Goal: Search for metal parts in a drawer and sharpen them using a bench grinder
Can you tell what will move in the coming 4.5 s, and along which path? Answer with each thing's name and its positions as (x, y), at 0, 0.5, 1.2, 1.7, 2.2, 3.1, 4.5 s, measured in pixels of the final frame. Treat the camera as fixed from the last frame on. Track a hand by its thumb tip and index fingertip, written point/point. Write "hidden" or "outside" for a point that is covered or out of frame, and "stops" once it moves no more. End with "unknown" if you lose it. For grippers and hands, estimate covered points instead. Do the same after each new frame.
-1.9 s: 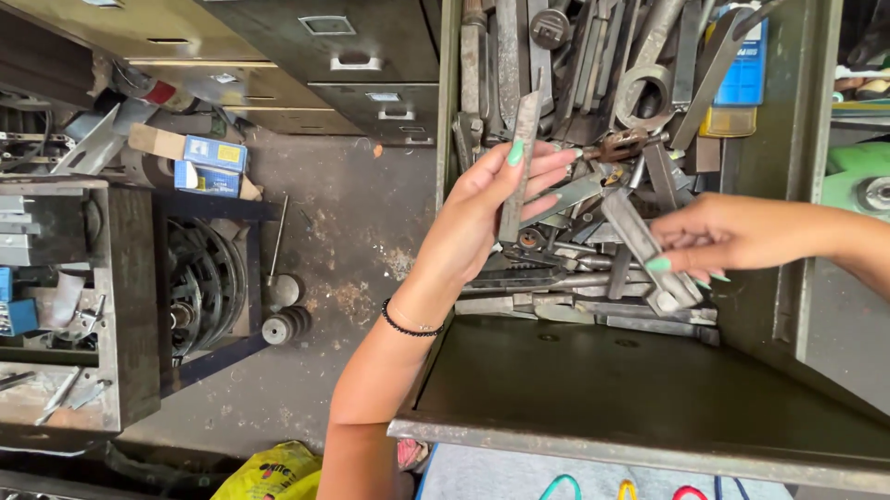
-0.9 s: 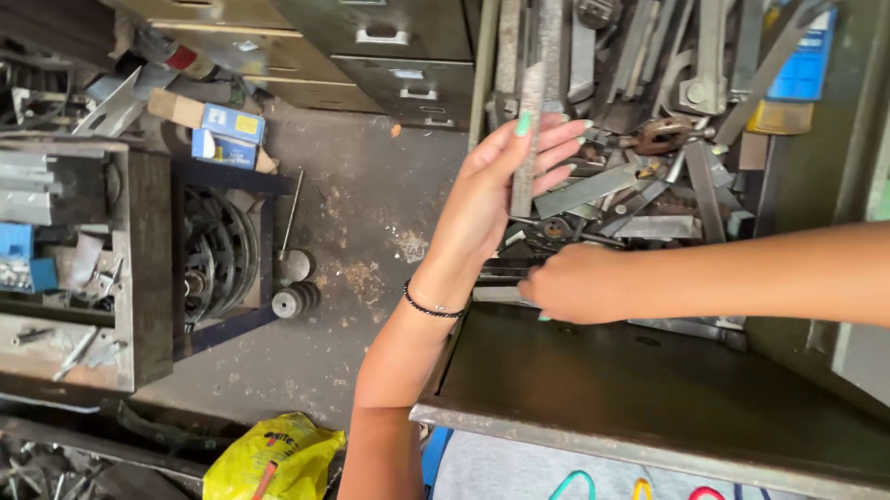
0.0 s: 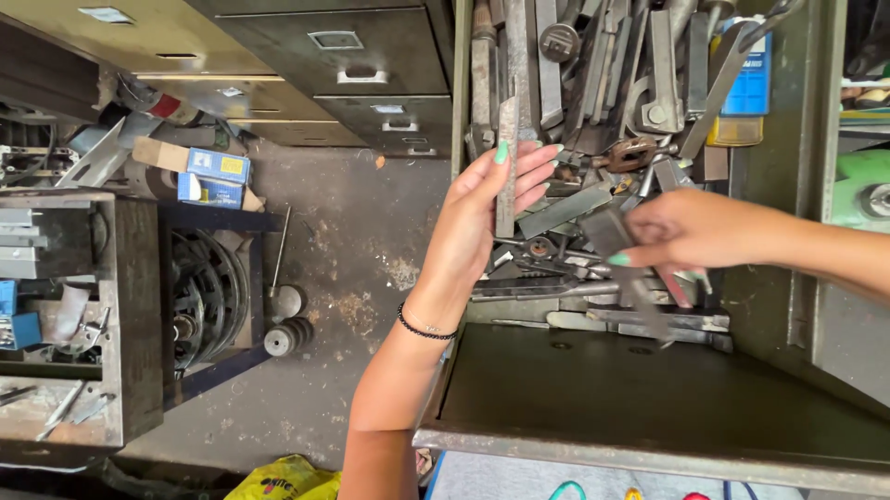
gray pointed tool bit: (506, 168) (507, 167) (440, 139) (414, 152) (432, 156) (446, 168) (503, 191)
dark tapered tool bit: (626, 274) (603, 292) (576, 312) stops
left hand: (504, 153)/(535, 143) (504, 154)/(542, 136) (429, 130)/(475, 103) (409, 152)/(447, 124) (421, 151)/(461, 126) (439, 159)/(476, 136) (505, 176)/(534, 168)
right hand: (624, 264)/(664, 262) (593, 306)/(609, 305) (472, 207)/(471, 193) (602, 324)/(606, 308) (525, 209)/(529, 202) (516, 170)/(522, 169) outside

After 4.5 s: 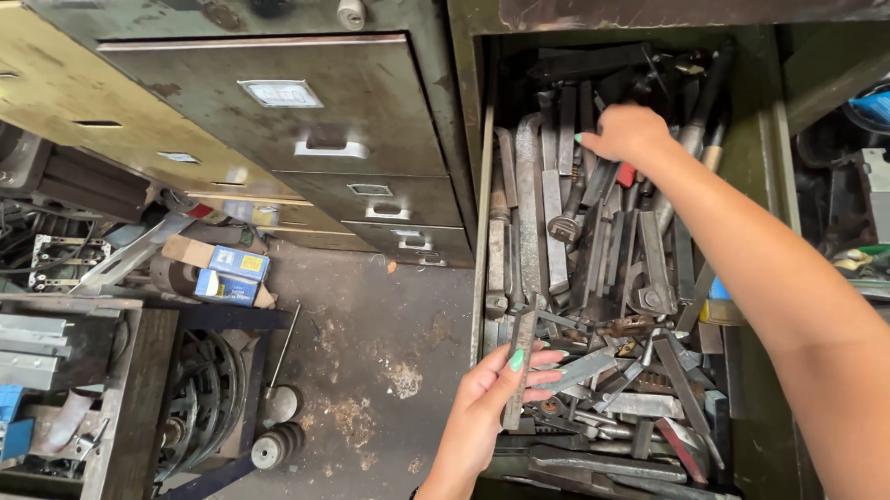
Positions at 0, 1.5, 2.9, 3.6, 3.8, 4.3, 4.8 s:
gray pointed tool bit: (519, 368) (589, 390) (541, 400) (551, 411) (553, 413) stops
long rusty metal bar: hidden (672, 380) (550, 420) (560, 430) (560, 431) stops
left hand: (521, 358)/(545, 345) (592, 384)/(622, 363) (554, 418)/(537, 428) (561, 429)/(549, 442) (561, 431)/(552, 442) (563, 434)/(554, 446) (568, 435)/(557, 445)
right hand: (579, 135)/(610, 145) (677, 380)/(642, 382) (602, 175)/(598, 160) (505, 301)/(496, 252) (520, 314)/(496, 291) (541, 213)/(513, 201) (502, 303)/(507, 235)

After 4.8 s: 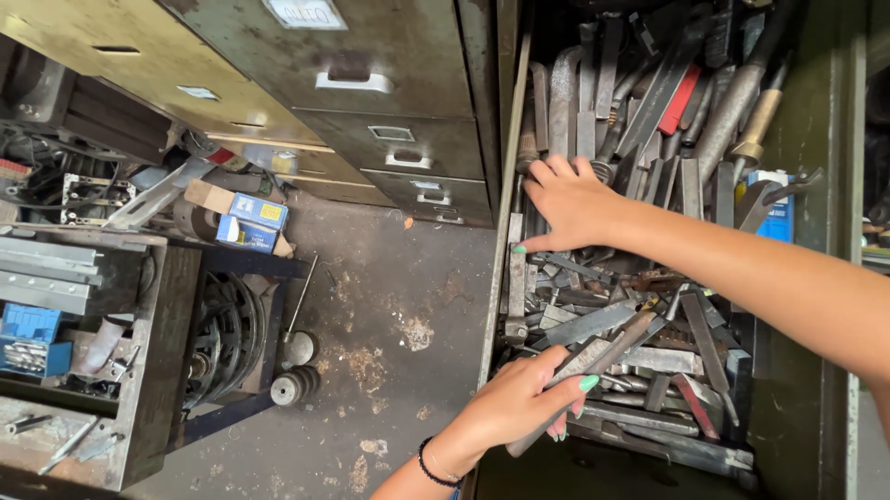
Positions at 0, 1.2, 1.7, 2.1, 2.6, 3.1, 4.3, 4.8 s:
gray pointed tool bit: (576, 364) hidden hidden hidden (610, 316) (613, 192) (583, 273) (519, 306)
long rusty metal bar: (581, 383) hidden hidden hidden (643, 327) (645, 212) (642, 243) (540, 283)
olive green metal drawer: (667, 294) (667, 294) (667, 294) (667, 294) (667, 294) (667, 294) (686, 111) hidden
right hand: (523, 254)/(533, 185) outside outside/(802, 442) outside outside outside (716, 16)/outside unknown

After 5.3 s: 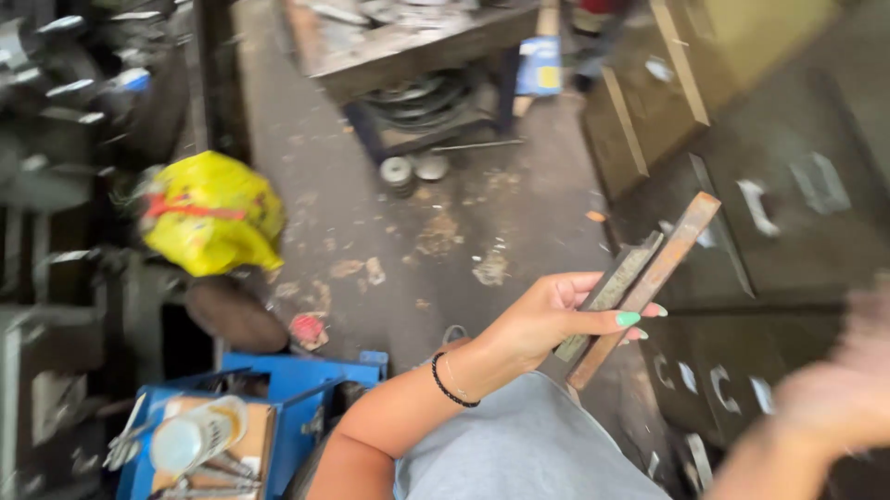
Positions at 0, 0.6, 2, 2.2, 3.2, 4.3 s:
gray pointed tool bit: (609, 294) (271, 177) outside outside outside outside
long rusty metal bar: (644, 292) (309, 164) outside outside outside outside
left hand: (632, 319)/(642, 283) (280, 161)/(300, 152) outside outside outside outside
right hand: outside (300, 134)/(294, 137) outside outside outside outside

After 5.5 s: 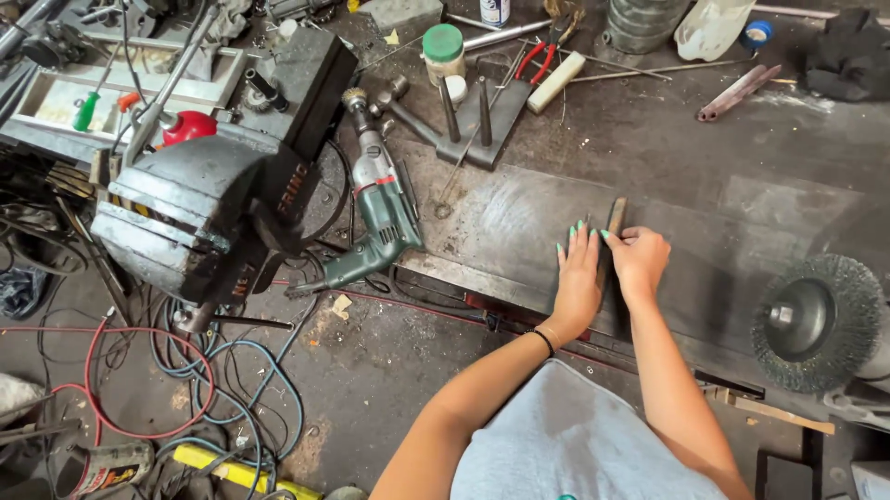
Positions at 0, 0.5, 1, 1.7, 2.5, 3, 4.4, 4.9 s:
gray pointed tool bit: (584, 226) (576, 262) stops
left hand: (589, 272)/(593, 231) (567, 286)/(577, 260) (574, 302)/(587, 273) (577, 291)/(583, 262) (569, 288)/(556, 292) (574, 295)/(560, 295) outside outside
right hand: (608, 234)/(623, 234) (619, 238)/(633, 234) (597, 325)/(599, 292) (750, 407)/(755, 401) outside outside/(887, 423) outside/(885, 416) outside/(888, 422)

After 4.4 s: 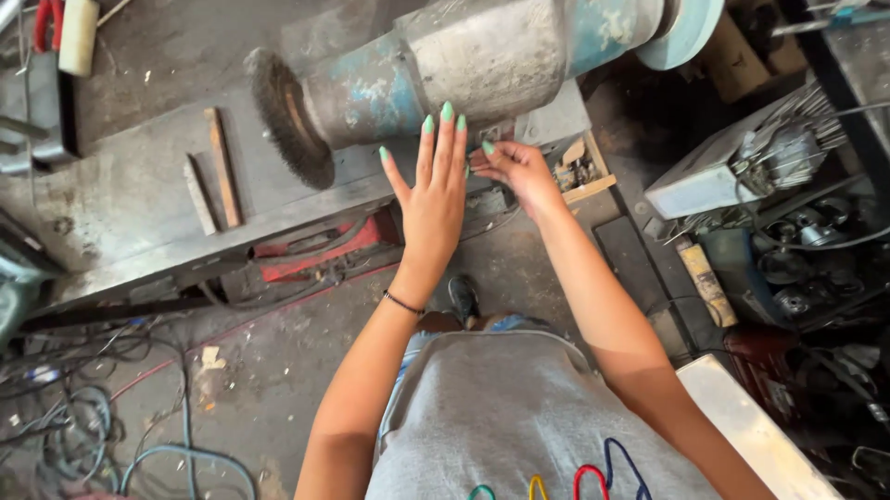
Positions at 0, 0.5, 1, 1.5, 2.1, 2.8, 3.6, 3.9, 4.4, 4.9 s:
gray pointed tool bit: (199, 194) (199, 194) (199, 194) (199, 194) (199, 194) (196, 189) (206, 231) (340, 264) (377, 215) (377, 197)
left hand: (460, 162)/(463, 122) (456, 162)/(466, 122) (473, 154)/(469, 117) (477, 157)/(475, 119) (465, 164)/(471, 120) (220, 228)/(191, 218) (186, 278)/(170, 278) (282, 309)/(276, 295) (313, 249)/(302, 229) (309, 226)/(309, 217)
right hand: (487, 146)/(478, 150) (487, 149)/(483, 154) (486, 153)/(486, 156) (492, 151)/(494, 152) (490, 149)/(497, 154) (445, 253)/(448, 240) (356, 294)/(350, 269) (360, 277)/(341, 220) (399, 217)/(391, 201) (390, 189)/(387, 181)

